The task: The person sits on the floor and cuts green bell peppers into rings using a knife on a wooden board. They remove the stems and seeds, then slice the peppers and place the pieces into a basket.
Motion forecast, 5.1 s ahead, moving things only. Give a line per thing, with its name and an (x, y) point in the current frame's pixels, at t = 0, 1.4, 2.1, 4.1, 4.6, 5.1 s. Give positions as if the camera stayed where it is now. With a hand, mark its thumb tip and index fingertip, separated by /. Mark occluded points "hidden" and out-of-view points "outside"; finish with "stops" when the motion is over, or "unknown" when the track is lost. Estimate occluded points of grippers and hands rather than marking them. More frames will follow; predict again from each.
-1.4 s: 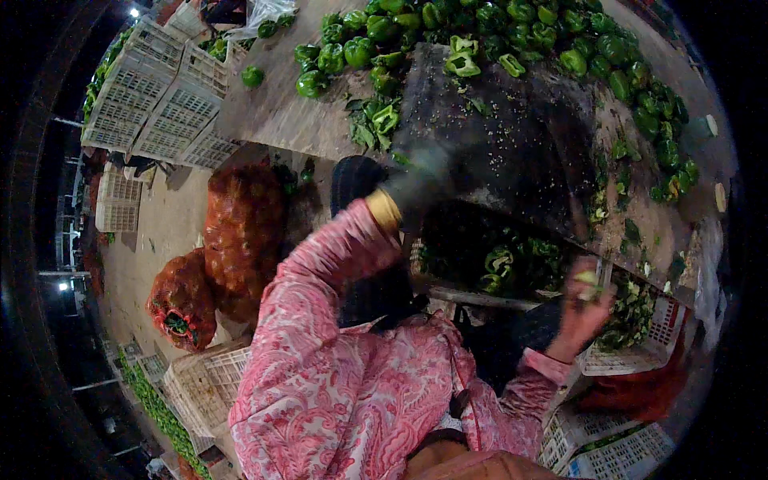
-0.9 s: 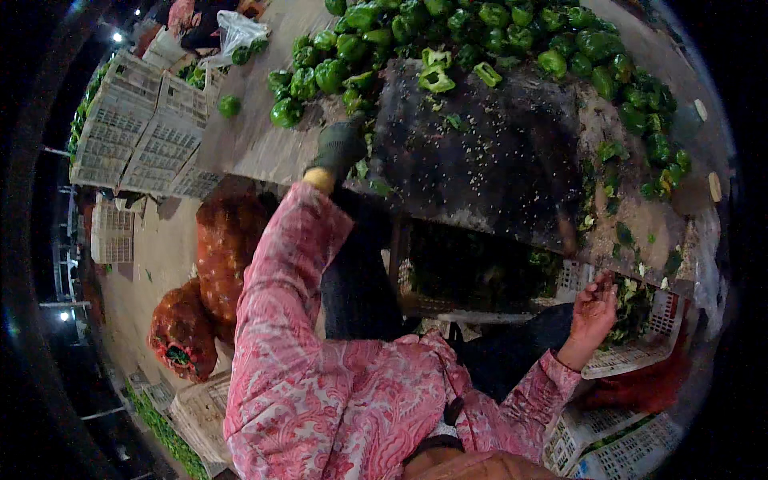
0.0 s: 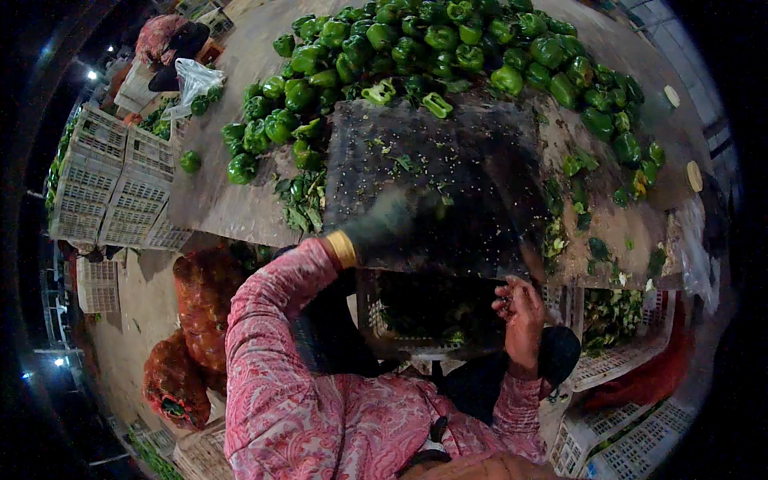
dark-bladed knife: (526, 246) (526, 246) (526, 246) (515, 224) (491, 229) (472, 208)
hollow green pepper half: (440, 206) (447, 253) (447, 253) hidden hidden hidden
light green cut pepper piece: (379, 92) (386, 199) hidden hidden hidden hidden
left hand: (428, 225)/(436, 202) (387, 211)/(393, 181) (441, 280)/(452, 250) (454, 219)/(448, 187) (453, 220)/(450, 191) (454, 218)/(452, 198)
right hand: (520, 286)/(511, 276) (428, 141)/(429, 132) (468, 280)/(468, 270) (518, 272)/(530, 244) (505, 292)/(512, 266) (494, 276)/(500, 250)

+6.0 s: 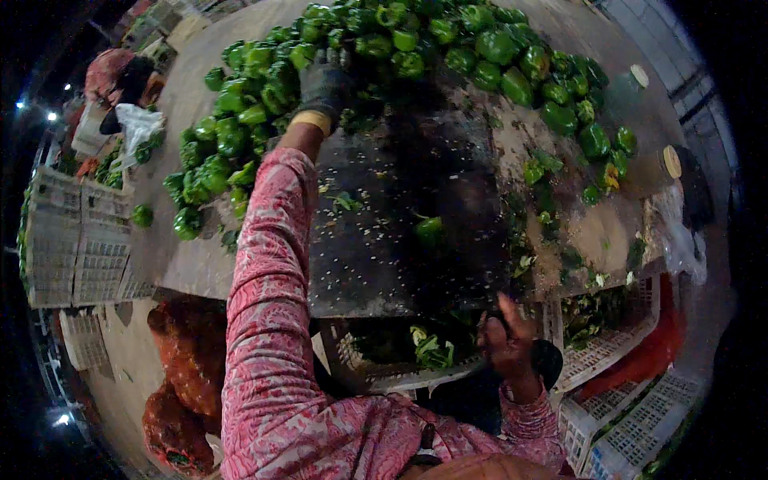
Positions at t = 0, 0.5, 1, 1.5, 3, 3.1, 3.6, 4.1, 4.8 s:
dark-bladed knife: (492, 252) (508, 230) (436, 238) (480, 268) (525, 257) (529, 257) (516, 263) (474, 233) (482, 252)
yellowish green pepper half with core: hidden hidden (363, 179) (437, 207) (315, 204) stops
left hand: (354, 76)/(346, 50) (352, 80)/(344, 61) (366, 194)/(352, 169) (434, 234)/(425, 198) (473, 228)/(482, 206) (470, 218)/(471, 193) (418, 253)/(435, 227) (216, 170)/(194, 151) (244, 166)/(231, 143)
right hand: (488, 324)/(492, 294) (505, 308)/(516, 281) (442, 298)/(444, 272) (477, 331)/(490, 301) (521, 307)/(525, 284) (523, 316)/(526, 292) (511, 322)/(515, 299) (479, 299)/(486, 275) (477, 317)/(489, 291)

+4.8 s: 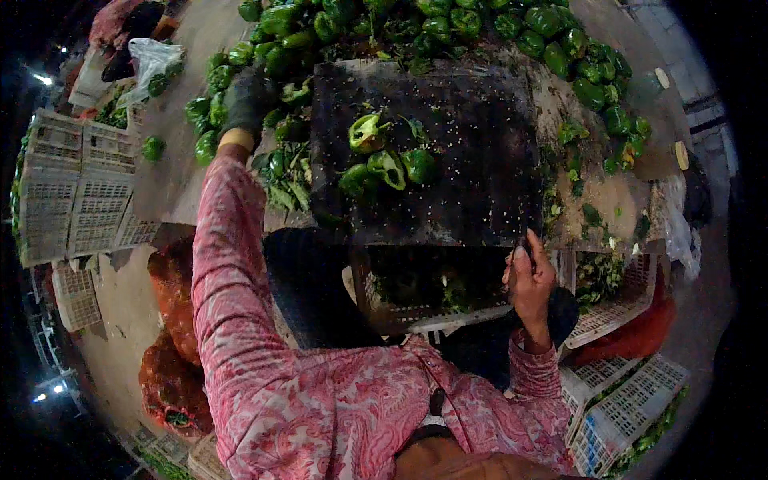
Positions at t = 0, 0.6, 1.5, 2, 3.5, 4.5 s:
dark-bladed knife: (528, 192) (526, 199) (535, 206) (515, 219) (558, 205) (550, 213)
green pepper piece with stem: (356, 181) (356, 181) (356, 181) (356, 181) (328, 166) hidden
yellowish green pepper half with core: (367, 132) (367, 132) (367, 132) (367, 132) (343, 108) (351, 110)
elongated green bell pepper: hidden (254, 94) (489, 190) (478, 188) hidden hidden
left hand: (279, 95)/(265, 72) (262, 100)/(241, 89) (481, 210)/(486, 155) (470, 213)/(472, 159) (392, 129)/(402, 104) (469, 107)/(477, 84)
right hand: (516, 255)/(526, 232) (524, 265)/(529, 244) (521, 286)/(524, 277) (521, 289)/(521, 271) (549, 270)/(552, 249) (538, 278)/(542, 261)

